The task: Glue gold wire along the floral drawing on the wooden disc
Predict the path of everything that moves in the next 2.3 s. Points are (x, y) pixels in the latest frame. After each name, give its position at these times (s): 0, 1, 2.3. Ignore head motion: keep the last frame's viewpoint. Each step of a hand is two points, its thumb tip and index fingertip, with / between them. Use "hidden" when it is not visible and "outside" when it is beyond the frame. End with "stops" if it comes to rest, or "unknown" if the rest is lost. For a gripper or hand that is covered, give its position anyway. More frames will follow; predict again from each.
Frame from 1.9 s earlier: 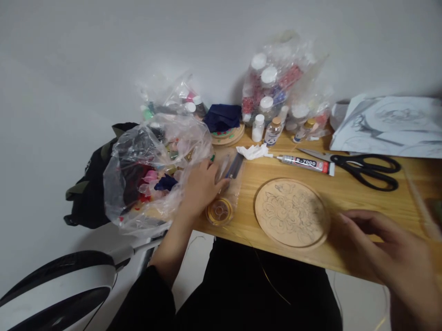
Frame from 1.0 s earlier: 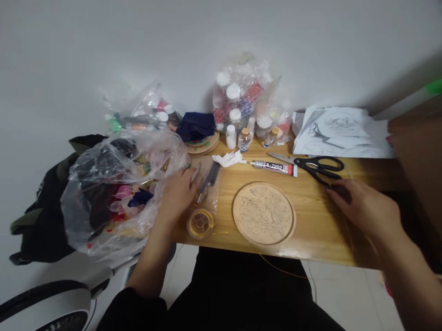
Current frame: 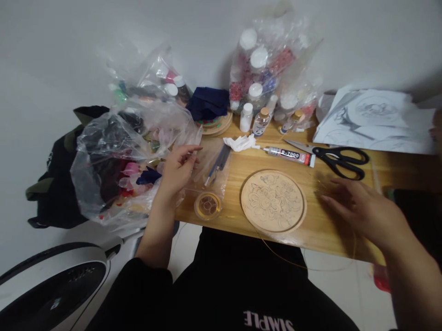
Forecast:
spool of gold wire: (207, 205) (207, 205) (244, 218)
slim white craft tool: (198, 140) hidden (244, 191)
left hand: (194, 156)/(201, 149) (216, 189)/(221, 181) (255, 230)/(246, 196)
right hand: (321, 196)/(328, 182) (322, 207)/(315, 199) (329, 208)/(322, 212)

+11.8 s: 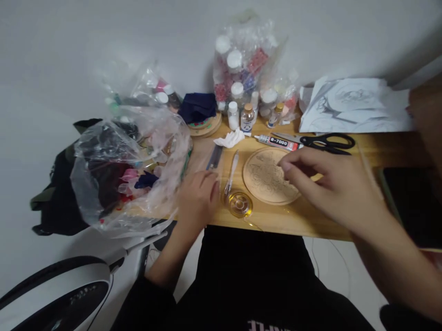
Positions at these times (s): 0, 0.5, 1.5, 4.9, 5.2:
black tweezers: (215, 157) (215, 157) (215, 157) hidden (243, 198)
clear zip pouch with tools: (207, 163) (207, 169) (205, 173) (197, 180) (197, 180)
left hand: (219, 183)/(220, 178) (197, 192)/(199, 190) (197, 189)/(197, 193) unknown
right hand: (284, 166)/(281, 170) (226, 194)/(222, 199) (212, 192)/(216, 197) (215, 219)/(213, 210) (242, 193)/(225, 195)

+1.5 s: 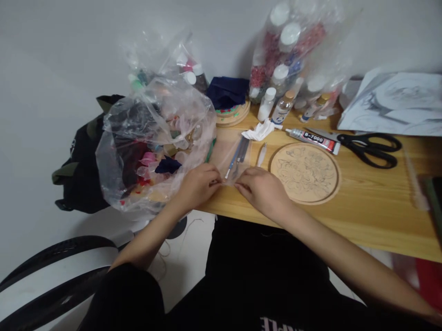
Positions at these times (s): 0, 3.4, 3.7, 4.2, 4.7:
black tweezers: (242, 152) hidden (291, 192) (374, 195) (324, 235)
clear zip pouch with tools: (231, 164) (237, 168) (237, 168) (232, 153) (235, 158)
right hand: (237, 185)/(239, 190) (251, 213)/(244, 202) (295, 186)/(261, 188) (376, 186)/(341, 194) (304, 233)/(312, 240)

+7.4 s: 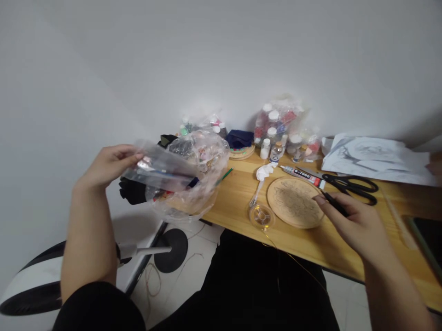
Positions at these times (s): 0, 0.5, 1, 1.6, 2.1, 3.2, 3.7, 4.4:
spool of gold wire: (261, 215) (261, 215) (261, 215) (261, 215) (261, 215) (261, 215) (261, 215) (266, 224)
black tweezers: (334, 203) (331, 207) (315, 206) (313, 212) (313, 213) (311, 210) (296, 223) (275, 250)
clear zip pouch with tools: (162, 168) (193, 163) (180, 157) stops
large plastic bag of colorful craft supplies: (192, 177) (192, 177) (190, 177) (189, 169) (190, 171) (186, 176) (186, 170) (181, 176)
left hand: (140, 150)/(140, 152) (179, 184)/(187, 184) (215, 203)/(227, 195) (188, 183)/(185, 175) (173, 180)/(175, 178) (185, 136)/(173, 123) (187, 176)/(191, 173) (273, 214)/(277, 208)
right hand: (313, 199)/(313, 202) (313, 202)/(312, 206) (301, 202)/(297, 204) (300, 207)/(296, 208) (300, 208)/(297, 211) (299, 206)/(296, 210) (284, 217)/(282, 221) (270, 249)/(269, 241)

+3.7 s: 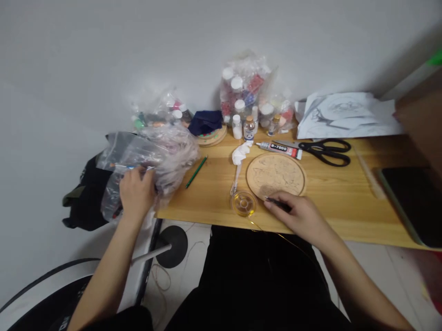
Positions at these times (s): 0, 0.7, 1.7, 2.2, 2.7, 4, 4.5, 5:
spool of gold wire: (242, 203) (250, 211) (251, 210) (244, 203) stops
black tweezers: (279, 204) (263, 234) (281, 238) (334, 166) (315, 163) (281, 170) (276, 186) (284, 171)
wooden disc with floral drawing: (276, 177) (276, 177) (276, 177) (276, 177) (276, 177) (273, 172) (275, 168) (272, 168)
left hand: (153, 180)/(158, 175) (255, 201)/(258, 193) (265, 227)/(266, 222) (327, 198)/(317, 199) (309, 182)/(307, 184) (253, 162)/(258, 157) (264, 179)/(263, 185) (257, 163)/(258, 154)
right hand: (266, 202)/(265, 204) (258, 235)/(256, 226) (271, 234)/(265, 231) (315, 169)/(318, 178) (292, 165)/(294, 170) (284, 168)/(278, 166) (280, 181)/(273, 178) (286, 170)/(279, 169)

